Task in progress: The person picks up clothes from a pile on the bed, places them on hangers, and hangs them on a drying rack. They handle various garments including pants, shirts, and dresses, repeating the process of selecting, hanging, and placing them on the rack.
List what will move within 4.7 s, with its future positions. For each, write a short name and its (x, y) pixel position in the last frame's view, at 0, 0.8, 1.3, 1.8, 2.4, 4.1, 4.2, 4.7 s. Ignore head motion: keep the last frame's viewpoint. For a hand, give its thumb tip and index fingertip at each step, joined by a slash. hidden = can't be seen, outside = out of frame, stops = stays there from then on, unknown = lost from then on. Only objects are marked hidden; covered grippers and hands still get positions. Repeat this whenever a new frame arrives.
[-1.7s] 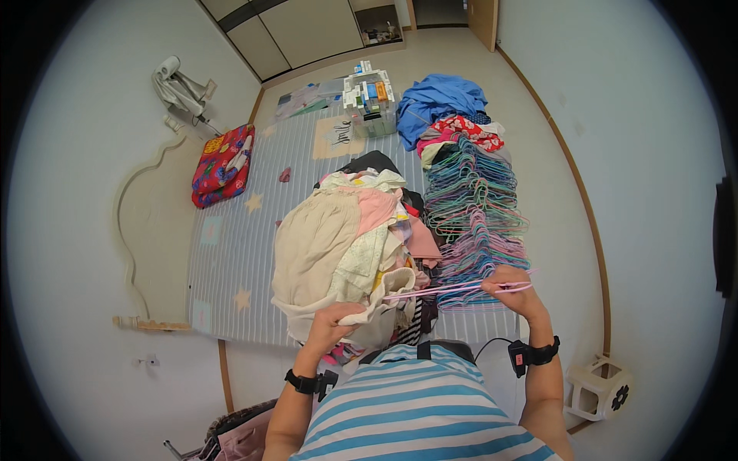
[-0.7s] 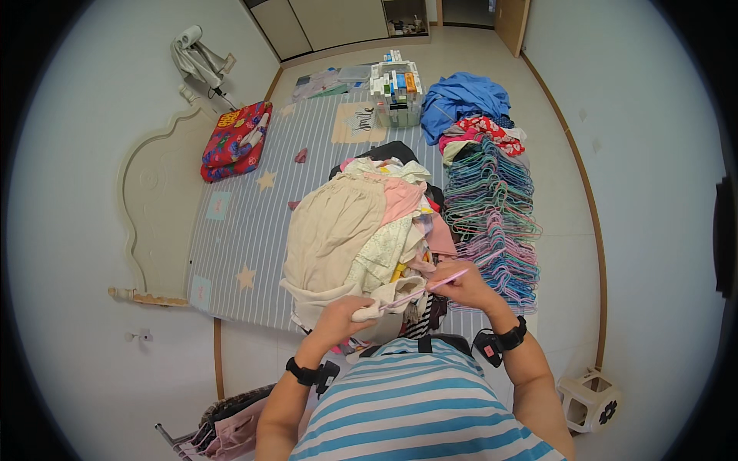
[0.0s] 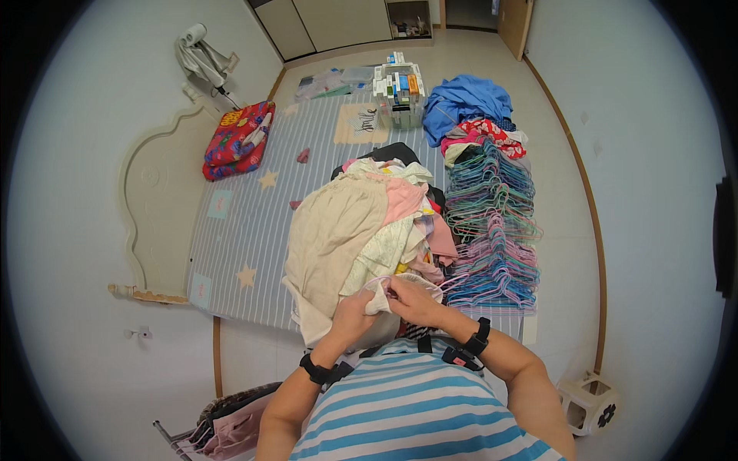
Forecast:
off-white pants with waistband label: (378, 318) (362, 306) (366, 304) (363, 302) (352, 315) (318, 303) (317, 305) (318, 314)
pink plastic hanger: (415, 288) (359, 274) (350, 270) (356, 279) (354, 284) (300, 275) (299, 277) (306, 292)
left hand: (381, 309)/(380, 297) (334, 294)/(323, 278) (315, 289)/(310, 290) (334, 291)/(320, 296) (347, 296)/(344, 282) (294, 298)/(289, 286) (294, 299)/(288, 288) (298, 315)/(293, 306)
right hand: (385, 302)/(384, 290) (419, 306)/(415, 295) (434, 277)/(436, 238) (425, 277)/(424, 268) (363, 306)/(346, 278) (358, 234)/(357, 233) (355, 235)/(353, 234) (328, 274)/(311, 243)

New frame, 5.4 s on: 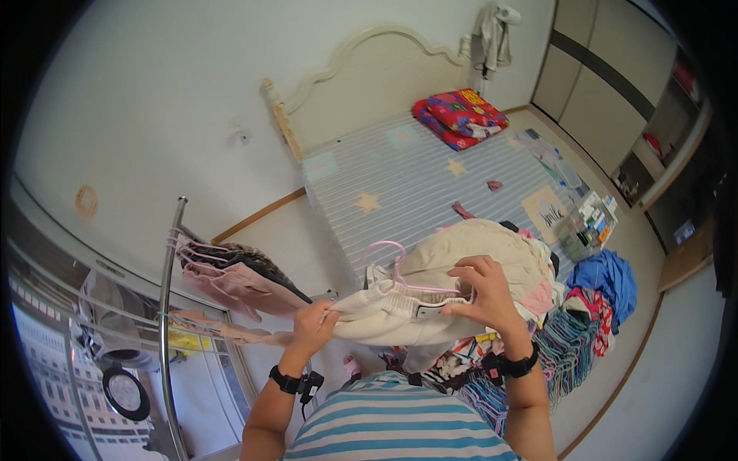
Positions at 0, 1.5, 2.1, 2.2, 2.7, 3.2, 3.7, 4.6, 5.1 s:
off-white pants with waistband label: (394, 320) (239, 300) (235, 289) (233, 288) (234, 290) (236, 292) (234, 295) (234, 295) hidden
pink plastic hanger: (406, 284) (186, 271) (202, 264) (201, 264) (198, 264) (194, 263) (198, 258) hidden hidden
left hand: (339, 313)/(336, 307) (209, 312)/(205, 307) (218, 305)/(213, 299) (222, 304)/(215, 296) (241, 308)/(236, 298) (260, 316)/(258, 312) (317, 300)/(318, 295) (456, 324)/(456, 321) (465, 281)/(473, 269)
right hand: (443, 297)/(454, 277) (243, 289)/(241, 279) (242, 287)/(243, 281) (240, 286)/(242, 280) (248, 292)/(242, 273) (263, 289)/(257, 272) (324, 290)/(321, 277) (481, 326)/(484, 318) (517, 305)/(525, 302)

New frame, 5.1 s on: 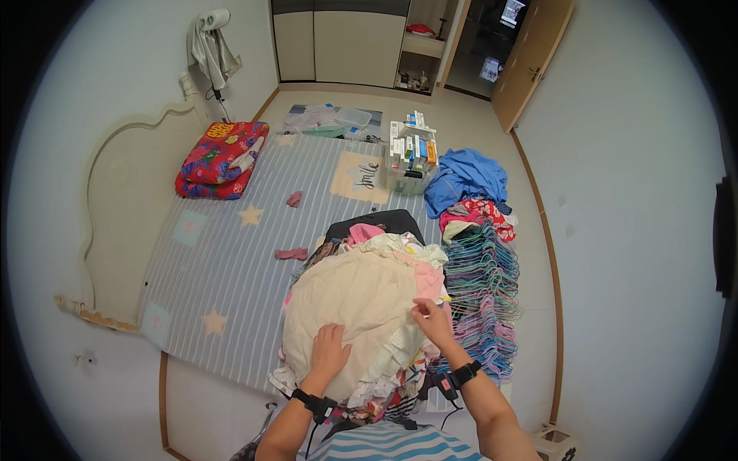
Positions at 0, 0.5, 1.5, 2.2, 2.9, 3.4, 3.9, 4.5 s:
beige pants with ruffled waist: (351, 304) (346, 320) (380, 387) (390, 385) (407, 381) (423, 384) (416, 388) (375, 388)
lilac-pink plastic hanger: hidden hidden hidden (481, 376) (474, 377) (479, 382) (480, 344) (417, 370)
left hand: (349, 344)/(345, 330) (354, 363)/(354, 360) (389, 380)/(395, 364) (459, 384)/(460, 374) (467, 376)/(467, 367) (471, 373)/(474, 363) (451, 392)/(466, 388) (368, 386)/(380, 377)
right hand: (412, 313)/(415, 300) (403, 292)/(409, 286) (459, 390)/(445, 385) (478, 378)/(478, 377) (477, 372)/(480, 370) (481, 388)/(481, 385) (492, 364)/(484, 361) (441, 390)/(435, 384)

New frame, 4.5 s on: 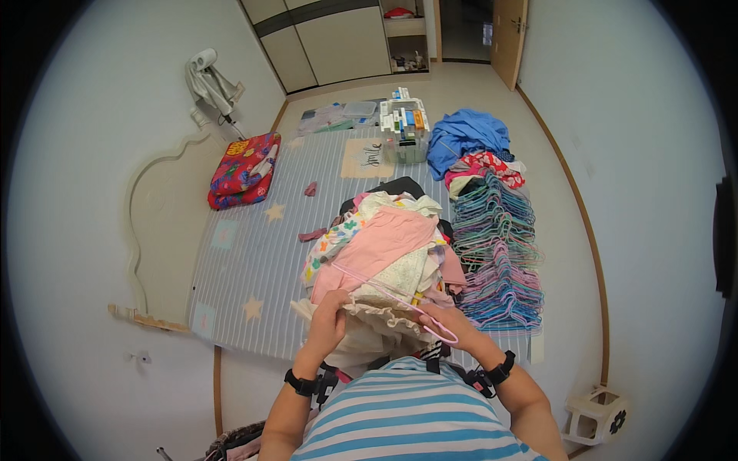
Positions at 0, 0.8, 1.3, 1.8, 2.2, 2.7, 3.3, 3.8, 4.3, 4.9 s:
beige pants with ruffled waist: (369, 328) (360, 336) (372, 336) (374, 341) (379, 341) (386, 333) (379, 322) (390, 319) (387, 323) (387, 331)
lilac-pink plastic hanger: (394, 300) (425, 330) (425, 327) (434, 328) (421, 313) (410, 291) (375, 268) (382, 276) (376, 290) (364, 303)
left hand: (343, 312)/(348, 299) (351, 311)/(340, 300) (373, 324)/(371, 303) (366, 326)/(375, 316) (400, 326)/(408, 313) (381, 310)/(385, 294) (350, 288)/(351, 282) (351, 296)/(347, 289) (345, 294)/(343, 289) (364, 314)/(346, 315)
right hand: (420, 320)/(417, 316) (458, 345)/(450, 341) (454, 342)/(447, 337) (461, 337)/(447, 328) (409, 324)/(412, 305) (412, 322)/(416, 303) (415, 338)/(414, 321) (449, 294)/(478, 250) (452, 307)/(459, 272) (456, 318)/(443, 306)

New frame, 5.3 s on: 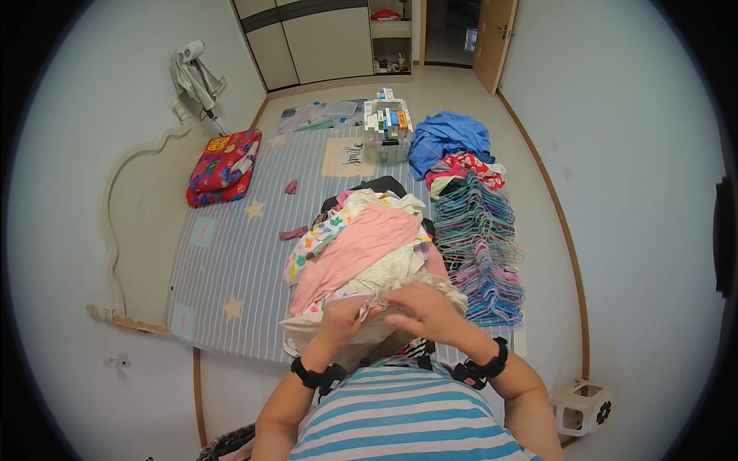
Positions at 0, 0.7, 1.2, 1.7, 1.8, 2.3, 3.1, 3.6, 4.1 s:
beige pants with ruffled waist: (378, 324) (355, 326) (334, 315) (342, 327) (340, 335) (314, 413) outside outside outside
lilac-pink plastic hanger: (363, 301) (369, 289) (319, 280) (325, 305) (320, 316) (281, 412) outside outside outside
left hand: (381, 311)/(370, 306) (320, 302)/(316, 299) (300, 301)/(290, 303) (300, 336)/(291, 338) (297, 353)/(289, 355) (289, 444)/(282, 449) outside outside outside
right hand: (393, 324)/(387, 301) (380, 298)/(381, 296) (382, 296)/(384, 259) (403, 288)/(395, 279) (397, 292)/(387, 286) (346, 372)/(339, 370) (277, 427)/(268, 429) (272, 455)/(261, 457) outside

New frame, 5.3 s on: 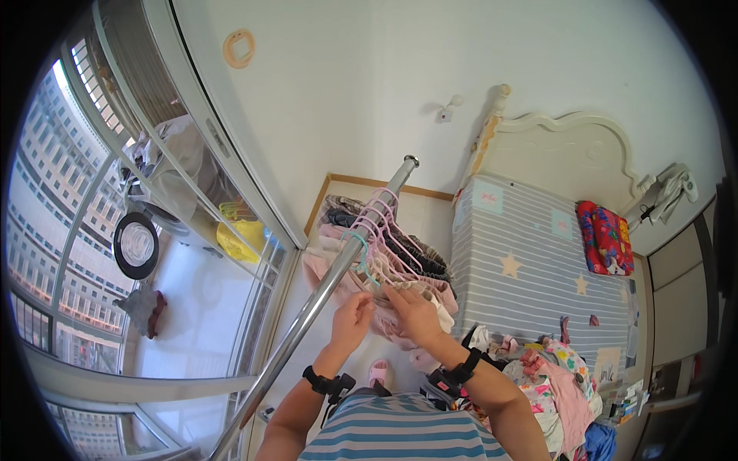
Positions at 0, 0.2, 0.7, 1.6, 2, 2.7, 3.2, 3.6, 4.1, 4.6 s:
teal plastic hanger: (368, 272) (369, 269) (379, 257) (397, 277) hidden hidden hidden hidden hidden hidden
salmon-pink garment: (568, 399) (568, 399) (568, 399) (568, 399) (568, 399) (568, 399) (568, 416) (563, 416) (567, 412) (570, 402)
left hand: (370, 305)/(369, 297) (373, 300)/(371, 290) (381, 289)/(379, 278) (511, 380)/(516, 375) (536, 429)/(540, 425) (552, 408)/(554, 407) (564, 399)/(571, 395) (552, 397)/(552, 395) (554, 404)/(555, 404) (561, 413)/(561, 415)
right hand: (395, 316)/(387, 284) (397, 311)/(391, 280) (402, 295)/(397, 267) (518, 383)/(531, 369) (544, 435)/(555, 427) (557, 433)/(553, 433) (553, 432)/(550, 435) (530, 440)/(528, 441) (556, 436)/(559, 440) (566, 434)/(576, 431)

